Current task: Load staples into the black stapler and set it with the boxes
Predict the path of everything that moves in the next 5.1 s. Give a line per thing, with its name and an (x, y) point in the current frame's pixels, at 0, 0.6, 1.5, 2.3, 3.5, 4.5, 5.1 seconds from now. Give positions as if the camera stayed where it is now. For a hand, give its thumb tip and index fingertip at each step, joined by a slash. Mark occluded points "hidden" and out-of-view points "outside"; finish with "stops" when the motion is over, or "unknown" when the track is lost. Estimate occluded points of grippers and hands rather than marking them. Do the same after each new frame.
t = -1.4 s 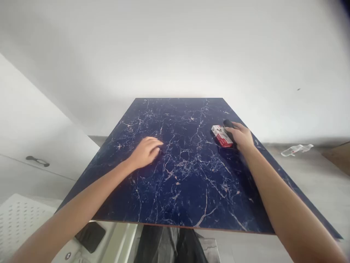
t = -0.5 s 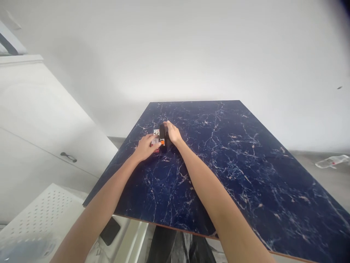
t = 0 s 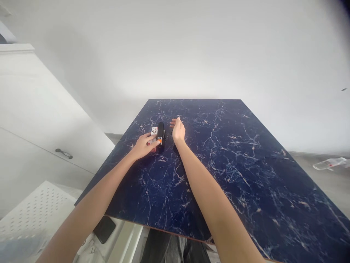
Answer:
black stapler: (161, 136) (162, 133) (163, 135) (159, 131) (157, 133) (148, 130) (147, 128)
red and white staple box: (154, 150) (151, 149) (147, 147) hidden (145, 145) stops
left hand: (159, 141)/(160, 136) (162, 141)/(158, 137) (149, 140)/(155, 136) (156, 139)/(154, 134) (143, 139)/(144, 132) (148, 136)/(148, 130) (145, 135)/(145, 131)
right hand: (180, 118)/(171, 121) (178, 123)/(174, 122) (176, 119)/(169, 124) (176, 131)/(174, 122) (169, 136)/(168, 134) (160, 138)/(152, 129) (151, 142)/(148, 141)

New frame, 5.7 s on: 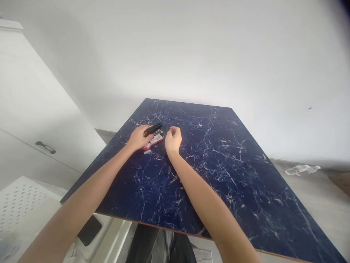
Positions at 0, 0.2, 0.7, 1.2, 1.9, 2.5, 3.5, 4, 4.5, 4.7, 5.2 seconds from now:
black stapler: (153, 129) (175, 142) (191, 154) stops
red and white staple box: (156, 140) (176, 154) (188, 165) stops
red and white staple box: (147, 147) (164, 158) (173, 167) stops
small white box with black picture: (167, 134) (174, 137) (183, 147) stops
silver strip of staples: (147, 152) (156, 161) (165, 167) (165, 167) (165, 167) (165, 167) (179, 150) (186, 159) (210, 153) (206, 155) (206, 156)
left hand: (152, 135)/(153, 129) (172, 148)/(175, 140) (176, 152)/(181, 149) (177, 152)/(181, 149) (176, 150)/(181, 148) (170, 159)/(170, 155) (175, 148)/(171, 153) (186, 157)/(183, 163) (178, 150)/(178, 153) (176, 150)/(178, 147) (172, 145)/(173, 142)
right hand: (171, 132)/(171, 128) (189, 134)/(190, 128) (196, 160)/(191, 149) (213, 154)/(211, 146) (209, 158)/(206, 155) (184, 172)/(180, 173) (187, 171)/(182, 162) (196, 163)/(190, 164) (214, 151)/(208, 150) (210, 154)/(205, 154) (210, 155)/(205, 156)

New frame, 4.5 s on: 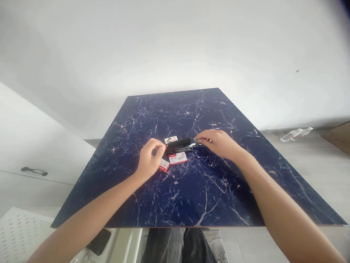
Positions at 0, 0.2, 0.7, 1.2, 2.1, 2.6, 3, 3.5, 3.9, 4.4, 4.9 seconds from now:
black stapler: (178, 145) (178, 145) (178, 145) (177, 146) (178, 143) (182, 148) (182, 148) (182, 148) (185, 146) stops
red and white staple box: (178, 159) (178, 159) (178, 159) (178, 159) (179, 159) (187, 162) (189, 156) (175, 159) (175, 154) (178, 156) (178, 157)
red and white staple box: (164, 166) (164, 166) (164, 166) (164, 166) (164, 166) (161, 165) (171, 158) (175, 161) (179, 163) stops
left hand: (163, 147)/(164, 150) (161, 146)/(162, 143) (157, 143)/(158, 139) (167, 152)/(168, 144) (169, 145)/(173, 139) (158, 171)/(166, 158) (171, 161)/(172, 144) (167, 157)/(168, 156) (178, 167)/(171, 155) (178, 167)/(183, 152) (172, 144)/(178, 137)
right hand: (201, 139)/(195, 139) (197, 143)/(193, 144) (198, 144)/(194, 146) (201, 144)/(203, 142) (182, 153)/(187, 128) (184, 170)/(189, 159) (194, 162)/(197, 158) (179, 167)/(179, 159) (186, 147)/(186, 137) (186, 149)/(184, 137) (185, 149)/(183, 138)

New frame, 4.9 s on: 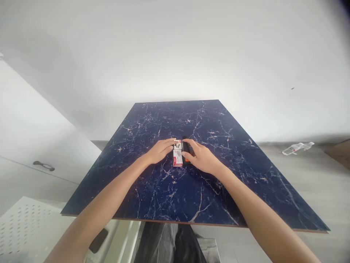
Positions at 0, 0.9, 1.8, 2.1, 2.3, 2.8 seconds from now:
black stapler: (186, 149) (185, 150) (186, 151) (191, 144) (201, 134) (242, 128)
red and white staple box: (178, 158) (178, 157) (178, 156) (182, 152) (191, 142) (233, 134)
small white box with black picture: (178, 145) (176, 145) (178, 145) (183, 142) (191, 136) (231, 129)
left hand: (173, 146)/(179, 141) (176, 169)/(178, 140) (177, 169)/(178, 139) (181, 162)/(182, 136) (191, 155)/(191, 131) (234, 146)/(230, 122)
right hand: (184, 151)/(183, 142) (184, 152)/(181, 140) (180, 164)/(180, 141) (188, 150)/(187, 136) (194, 144)/(196, 131) (237, 132)/(248, 126)

